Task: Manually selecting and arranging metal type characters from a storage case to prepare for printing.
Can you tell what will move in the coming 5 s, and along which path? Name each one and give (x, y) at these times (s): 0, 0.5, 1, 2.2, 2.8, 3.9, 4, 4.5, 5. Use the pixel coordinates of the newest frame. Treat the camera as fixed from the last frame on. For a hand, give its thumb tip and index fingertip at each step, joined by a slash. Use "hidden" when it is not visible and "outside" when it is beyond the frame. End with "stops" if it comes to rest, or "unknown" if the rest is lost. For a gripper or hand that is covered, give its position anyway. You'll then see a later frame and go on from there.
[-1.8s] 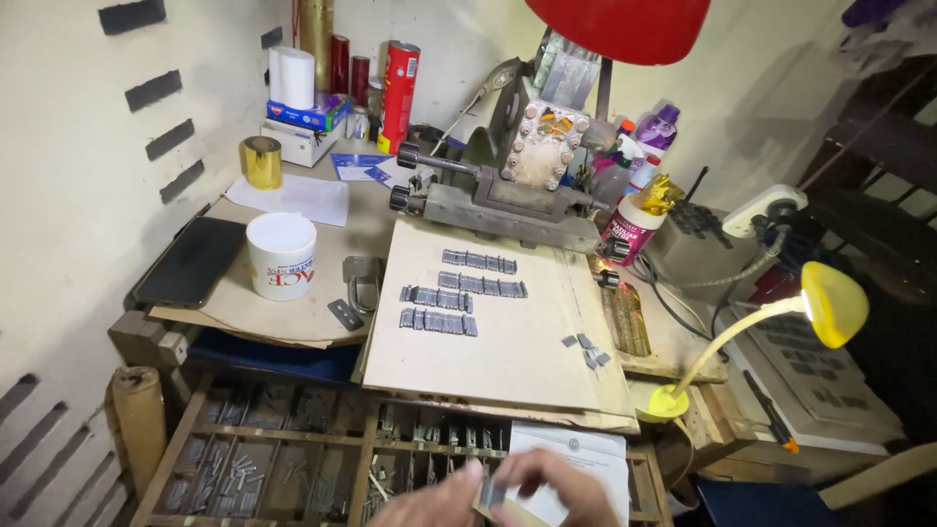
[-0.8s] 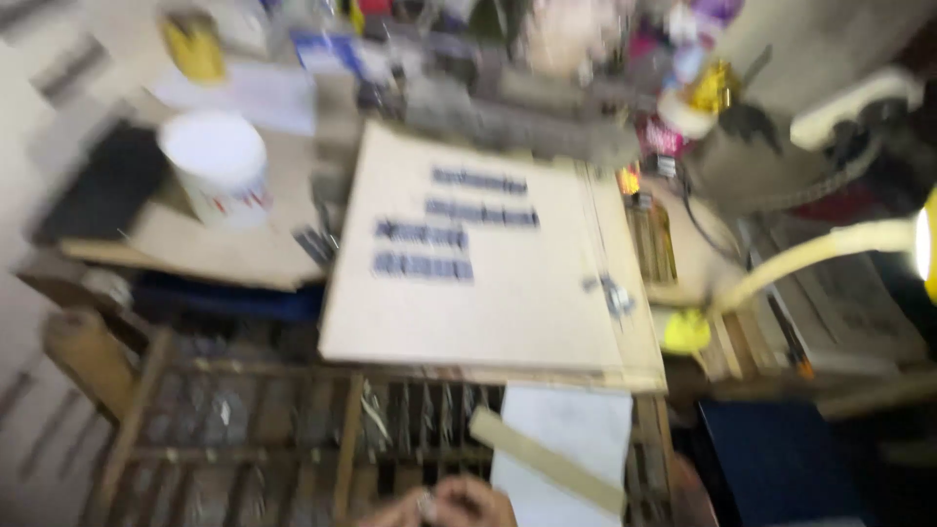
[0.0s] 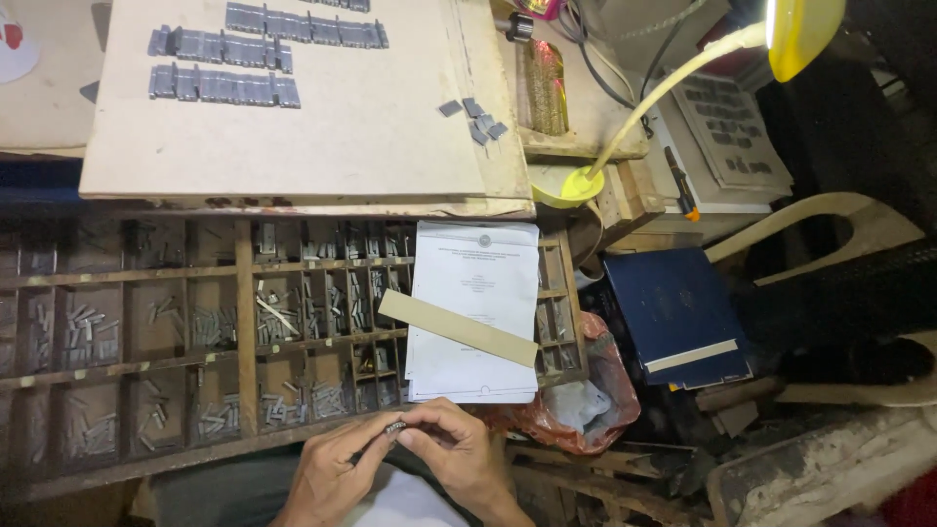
small bunch of metal type: (394, 427) (395, 428) (392, 430) (357, 420) (206, 475) (77, 458) (77, 463) (83, 471) (132, 469)
left hand: (390, 436)/(403, 412) (393, 438)/(402, 413) (390, 439)/(395, 413) (353, 431)/(361, 413) (191, 480)/(231, 455) (91, 462)/(78, 431) (96, 467)/(83, 434) (78, 487)/(97, 452) (148, 474)/(147, 442)
right hand: (404, 431)/(400, 419) (405, 433)/(402, 419) (400, 435)/(400, 420) (381, 418)/(377, 412) (58, 321)/(69, 327) (73, 469)/(58, 451) (77, 471)/(69, 456) (207, 423)/(206, 416) (138, 483)/(114, 457)

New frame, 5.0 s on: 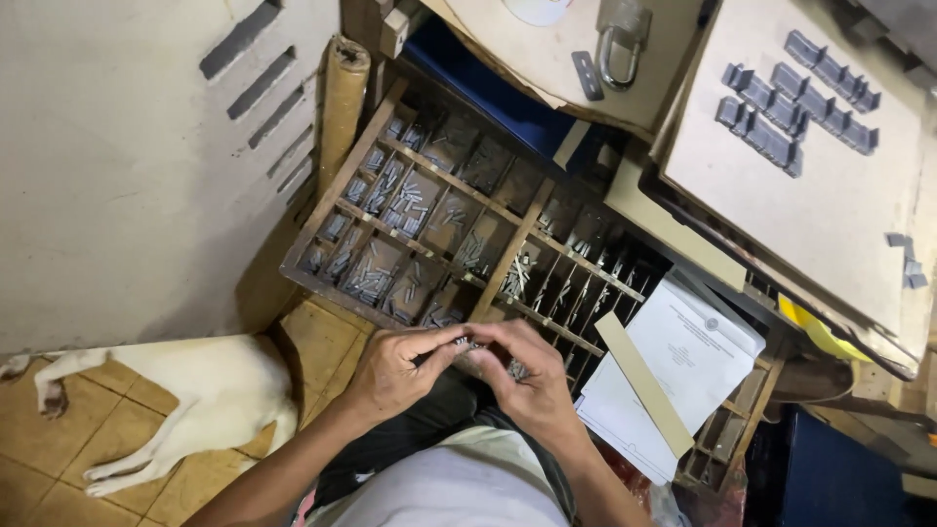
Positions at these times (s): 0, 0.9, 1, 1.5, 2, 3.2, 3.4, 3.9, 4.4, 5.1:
small bunch of metal type: (461, 341) (445, 341) (448, 342) (455, 369) (426, 340) hidden hidden hidden hidden hidden
left hand: (459, 349)/(465, 325) (444, 349)/(452, 324) (446, 351)/(455, 329) (448, 376)/(467, 352) (420, 353)/(434, 324) (453, 268)/(470, 210) (593, 185)/(611, 143) (818, 6)/outside (847, 7)/(790, 54) (879, 37)/(831, 78)
right hand: (473, 357)/(468, 328) (504, 346)/(512, 317) (506, 352)/(522, 317) (375, 291)/(372, 297) (447, 307)/(436, 296) (875, 393)/(869, 377) outside outside outside/(932, 96) outside

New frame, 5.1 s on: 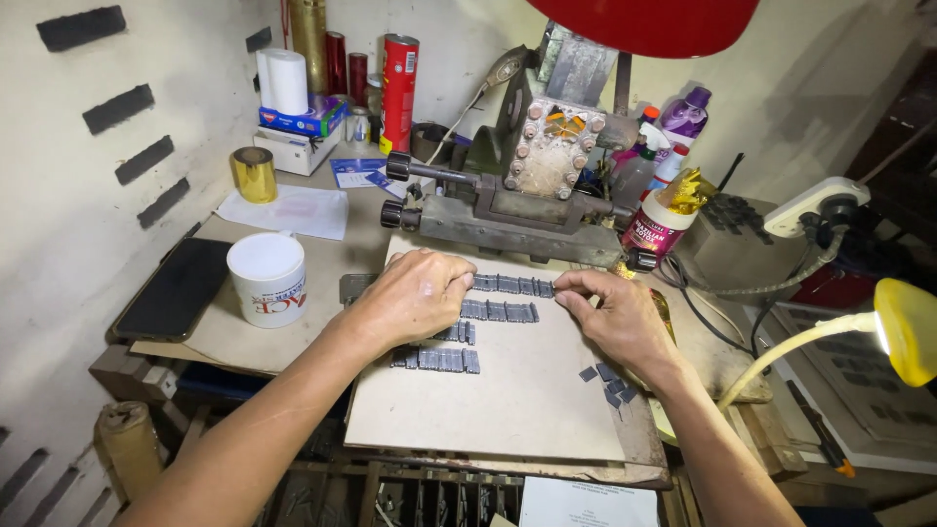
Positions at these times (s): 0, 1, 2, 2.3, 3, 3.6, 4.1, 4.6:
printed white paper sheets: (589, 505) (589, 505) (589, 505) outside stops
left hand: (461, 277)/(449, 310) (452, 273)/(474, 275) outside outside stops
right hand: (565, 294)/(554, 285) (565, 297)/(553, 284) (676, 511)/(669, 502) (659, 495)/(643, 469) (654, 483)/(652, 476) (655, 481)/(650, 479) stops

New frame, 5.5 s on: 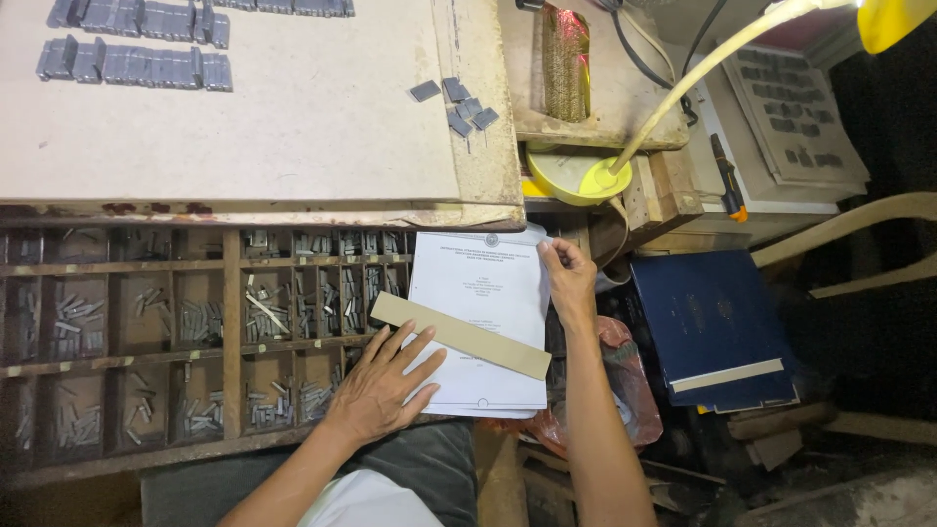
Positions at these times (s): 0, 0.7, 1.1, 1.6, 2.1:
right hand: (542, 245)/(540, 250) (546, 246)/(541, 243) (546, 246)/(543, 241) (546, 246)/(545, 238) (539, 318)/(533, 323)

